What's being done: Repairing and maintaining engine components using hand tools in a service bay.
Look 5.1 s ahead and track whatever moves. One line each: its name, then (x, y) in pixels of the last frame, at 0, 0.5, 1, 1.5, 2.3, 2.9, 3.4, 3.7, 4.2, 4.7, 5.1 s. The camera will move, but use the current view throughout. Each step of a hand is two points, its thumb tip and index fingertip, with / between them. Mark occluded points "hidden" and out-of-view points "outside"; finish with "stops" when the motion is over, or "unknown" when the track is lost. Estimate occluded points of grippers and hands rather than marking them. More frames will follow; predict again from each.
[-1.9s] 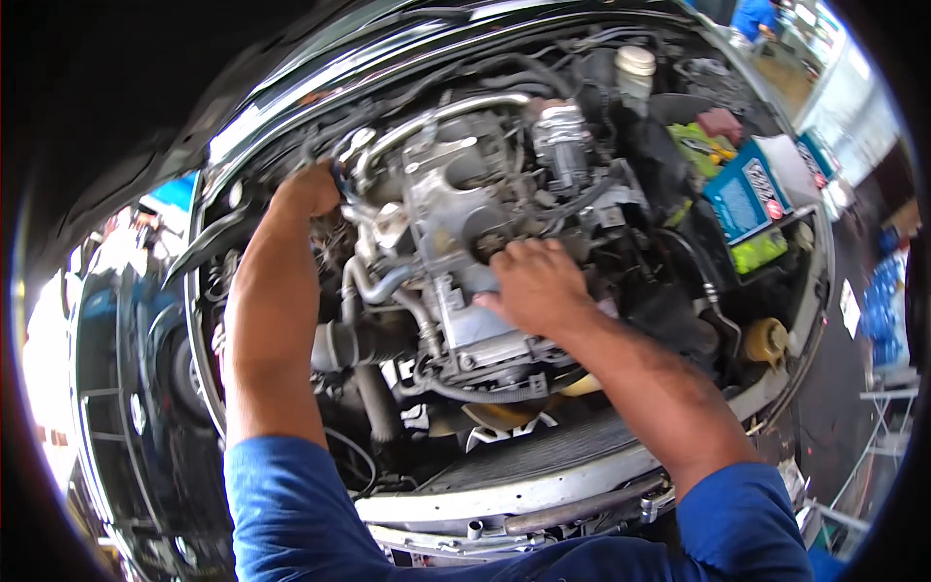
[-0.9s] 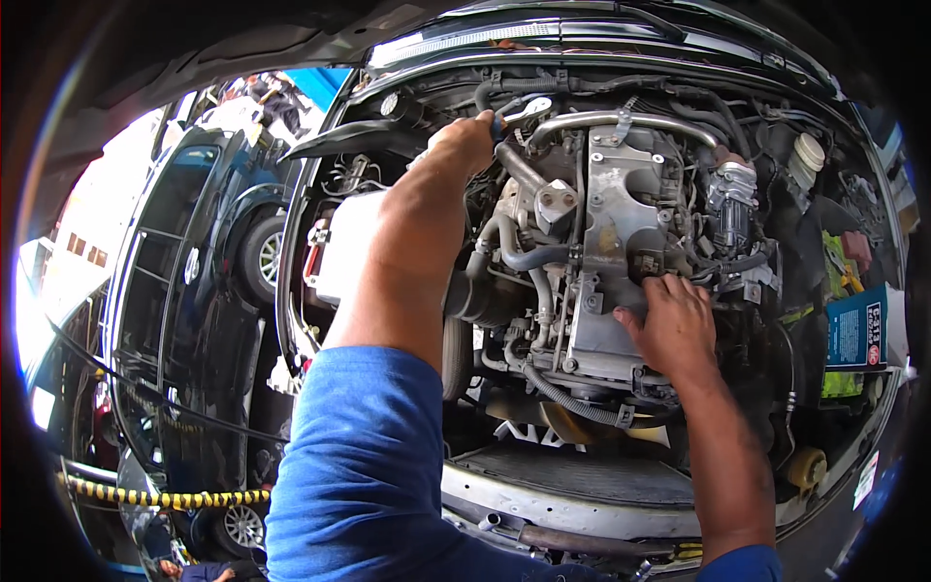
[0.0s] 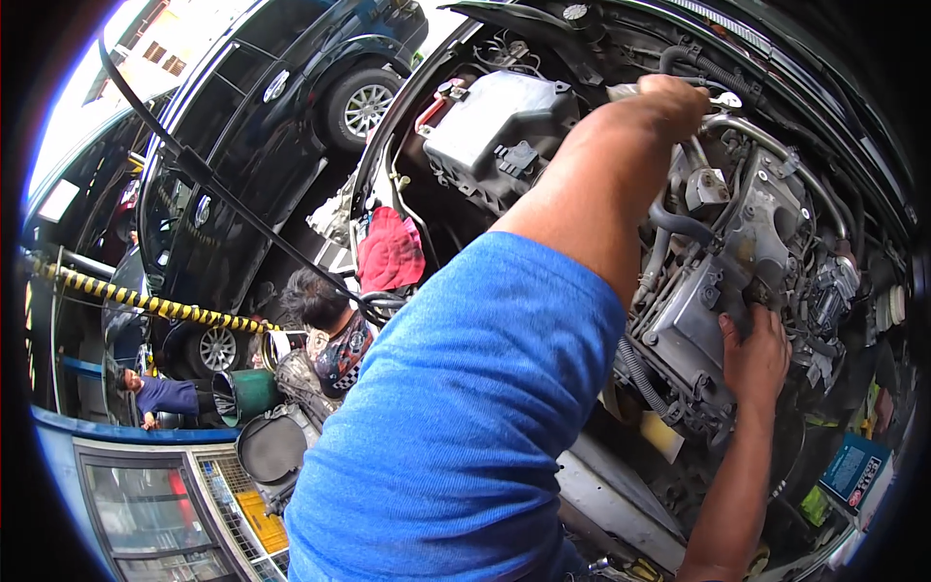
blue-handled ratchet wrench: (711, 100) (680, 83) (686, 73) (673, 73) (647, 36) (708, 104) (691, 97) (673, 76) (675, 79) (685, 96) (693, 100)
dirty blue and orange rag: hidden hidden hidden hidden hidden (642, 131) (629, 119) (621, 112) (608, 102) (623, 120) hidden
left hand: (686, 123)/(688, 102) (682, 132)/(672, 120) (662, 87)/(669, 59) (638, 68)/(666, 53) (634, 58)/(660, 47) (688, 116)/(690, 105) (661, 104)/(673, 83) (642, 74)/(663, 58) (650, 84)/(669, 70) (663, 101)/(678, 83) (662, 98)/(674, 93)
right hand: (725, 319)/(751, 303) (717, 319)/(745, 312) (709, 317)/(736, 310) (706, 312)/(731, 309) (701, 305)/(725, 297) (709, 313)/(734, 311) (707, 318)/(733, 315) (707, 317)/(734, 314) (706, 314)/(732, 313) (707, 312)/(726, 304) (705, 314)/(726, 306)

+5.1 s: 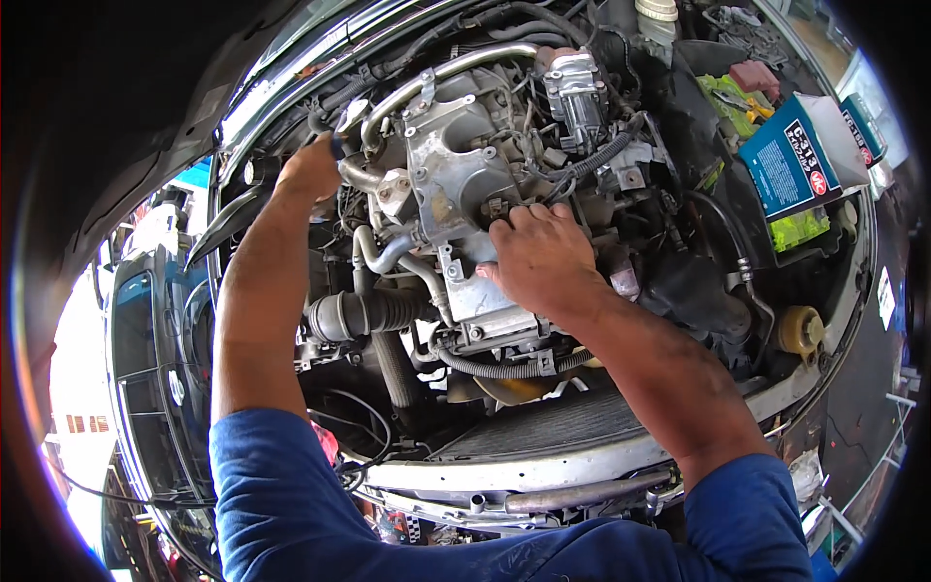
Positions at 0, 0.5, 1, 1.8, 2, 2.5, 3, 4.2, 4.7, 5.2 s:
blue-handled ratchet wrench: (340, 134) (329, 136) (351, 121) (325, 138) (321, 142) (284, 132) (312, 142) (336, 138) (337, 141) (331, 144)
left hand: (320, 167)/(328, 147) (315, 170)/(313, 143) (357, 161)/(354, 155) (317, 169)/(306, 142) (311, 171)/(301, 144) (287, 153)/(275, 135) (303, 167)/(297, 139) (346, 166)/(321, 157) (340, 171)/(319, 159) (331, 172)/(315, 157)

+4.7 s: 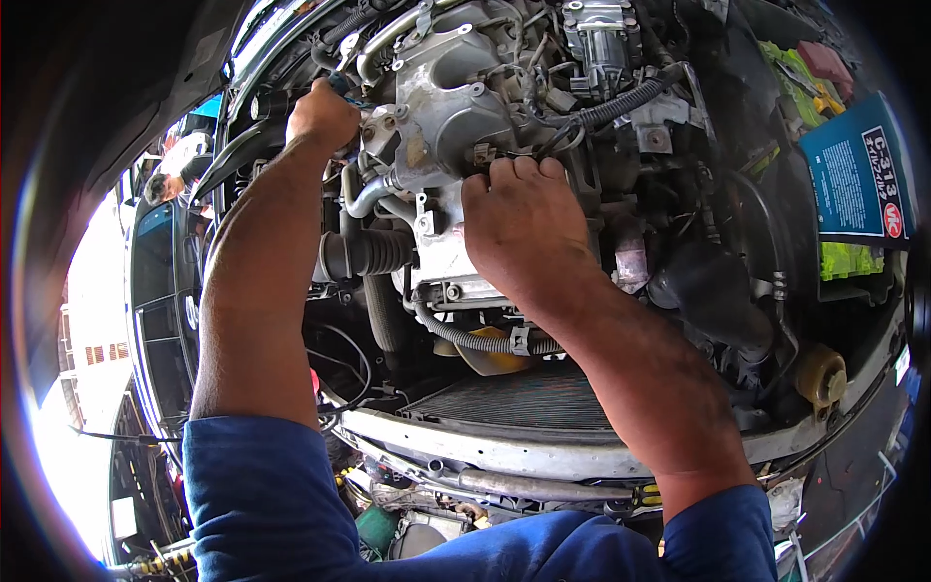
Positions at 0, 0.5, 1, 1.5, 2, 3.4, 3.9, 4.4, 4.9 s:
blue-handled ratchet wrench: (342, 76) (336, 78) (339, 76) (332, 71) (314, 102) (343, 92) (325, 103) (326, 103) (317, 107)
dirty blue and orange rag: (343, 151) (342, 151) hidden hidden hidden (370, 165) hidden hidden hidden
left hand: (343, 106)/(324, 94) (334, 107)/(321, 92) (331, 111)/(320, 90) (332, 103)/(321, 83) (312, 133)/(299, 108) (347, 136)/(336, 121) (332, 132)/(308, 134) (330, 137)/(313, 130) (322, 129)/(305, 122)
right hand: (481, 216)/(487, 200) (475, 228)/(492, 200) (470, 226)/(491, 196) (472, 222)/(494, 188) (474, 221)/(498, 183) (485, 215)/(503, 180) (472, 211)/(483, 184) (491, 201)/(490, 181) (490, 198)/(494, 188)

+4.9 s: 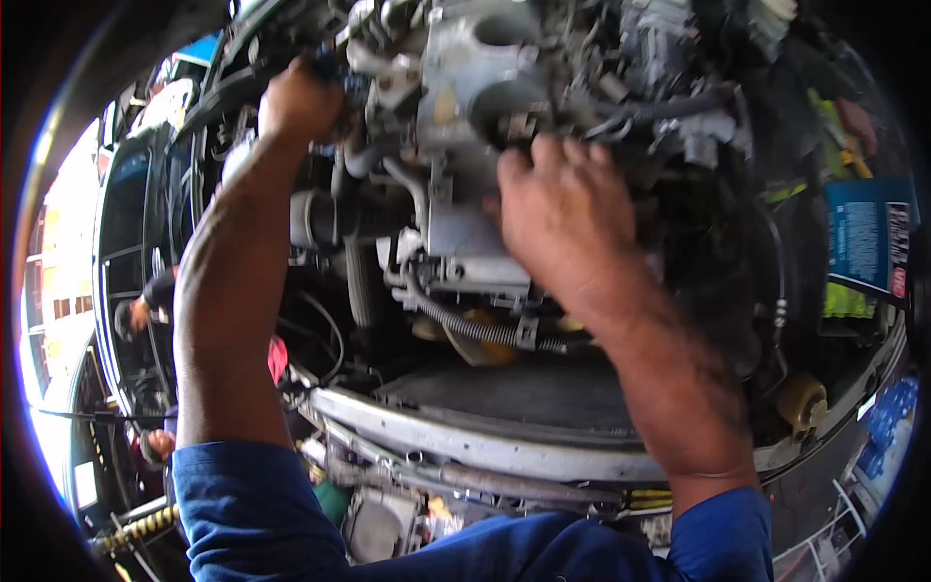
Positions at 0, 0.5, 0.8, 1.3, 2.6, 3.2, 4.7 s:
blue-handled ratchet wrench: (332, 55) (342, 57) (339, 53) (357, 47) (326, 53) (333, 52) (331, 46)
dirty blue and orange rag: hidden (342, 141) (330, 138) (361, 130) (326, 131) (331, 128) (332, 120)
left hand: (333, 79)/(315, 70) (339, 93)/(320, 81) (327, 87)/(310, 76) (353, 85)/(331, 76) (321, 80)/(305, 78) (319, 78)/(303, 78) (326, 68)/(304, 56)
right hand: (520, 179)/(522, 169) (494, 198)/(522, 163) (491, 192)/(520, 159) (488, 194)/(519, 163) (506, 183)/(513, 163) (491, 195)/(518, 165) (509, 191)/(526, 166)

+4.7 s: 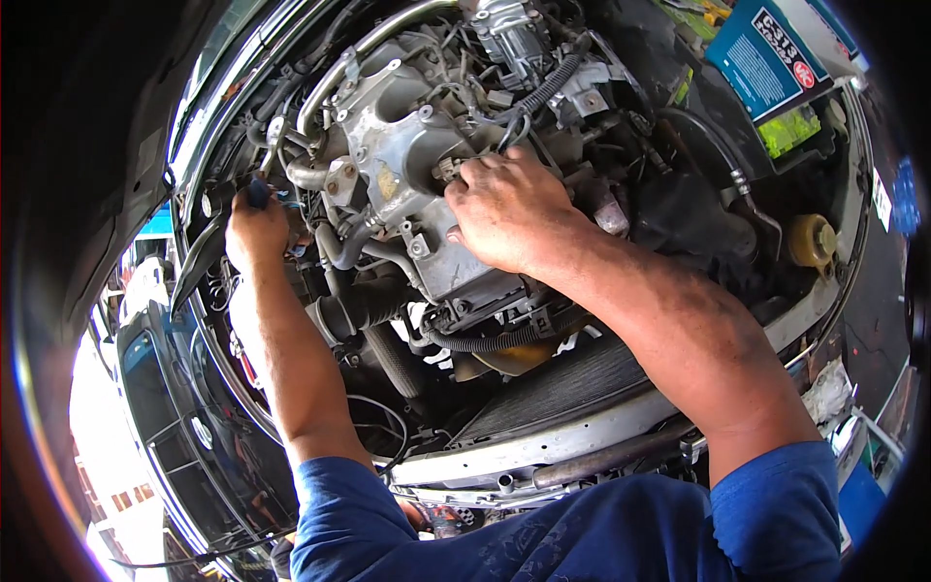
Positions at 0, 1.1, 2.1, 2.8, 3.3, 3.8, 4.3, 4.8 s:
blue-handled ratchet wrench: (263, 176) (264, 143) (274, 141) (249, 151) (252, 147) (279, 144) (264, 157) (260, 157)
dirty blue and orange rag: (295, 237) (271, 214) (279, 217) (255, 216) (255, 213) (290, 218) (286, 219) (281, 219)
left hand: (269, 197)/(246, 194) (267, 165)/(255, 150) (269, 163)/(264, 154) (244, 172)/(238, 152) (244, 167)/(240, 152) (271, 178)/(264, 180) (268, 175)/(251, 180) (263, 180)/(247, 180)

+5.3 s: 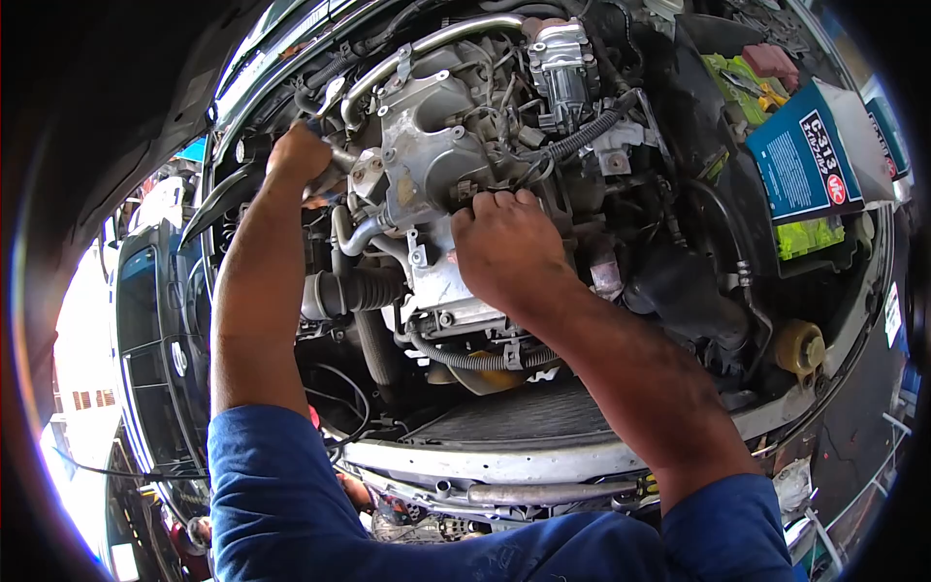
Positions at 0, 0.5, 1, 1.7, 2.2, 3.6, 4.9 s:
blue-handled ratchet wrench: (317, 119) (311, 122) (303, 129) (296, 124) (296, 118) (485, 557) (497, 524)
dirty blue and orange rag: (324, 188) (321, 189) (317, 190) (304, 185) hidden (482, 580) outside
left hand: (311, 144)/(298, 132) (311, 149)/(295, 135) (304, 152)/(291, 142) (297, 151)/(284, 132) (304, 142)/(293, 130) (480, 571)/(469, 544) outside
right hand: (462, 237)/(467, 230) (458, 242)/(460, 232) (461, 245)/(465, 235) (465, 246)/(472, 231) (469, 246)/(484, 216) (499, 566)/(495, 545) (506, 562)/(522, 527)

